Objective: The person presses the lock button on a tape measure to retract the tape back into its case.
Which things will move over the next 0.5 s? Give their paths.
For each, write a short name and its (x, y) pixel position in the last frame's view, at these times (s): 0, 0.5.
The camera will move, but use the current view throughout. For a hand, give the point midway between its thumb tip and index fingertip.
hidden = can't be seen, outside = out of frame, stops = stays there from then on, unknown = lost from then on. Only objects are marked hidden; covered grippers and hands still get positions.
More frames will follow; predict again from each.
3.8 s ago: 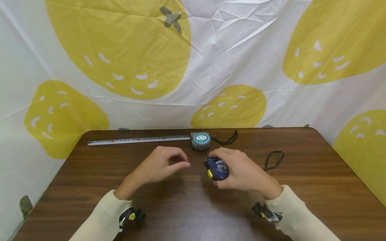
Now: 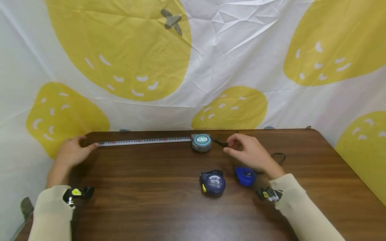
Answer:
right hand: (226, 145) (215, 140)

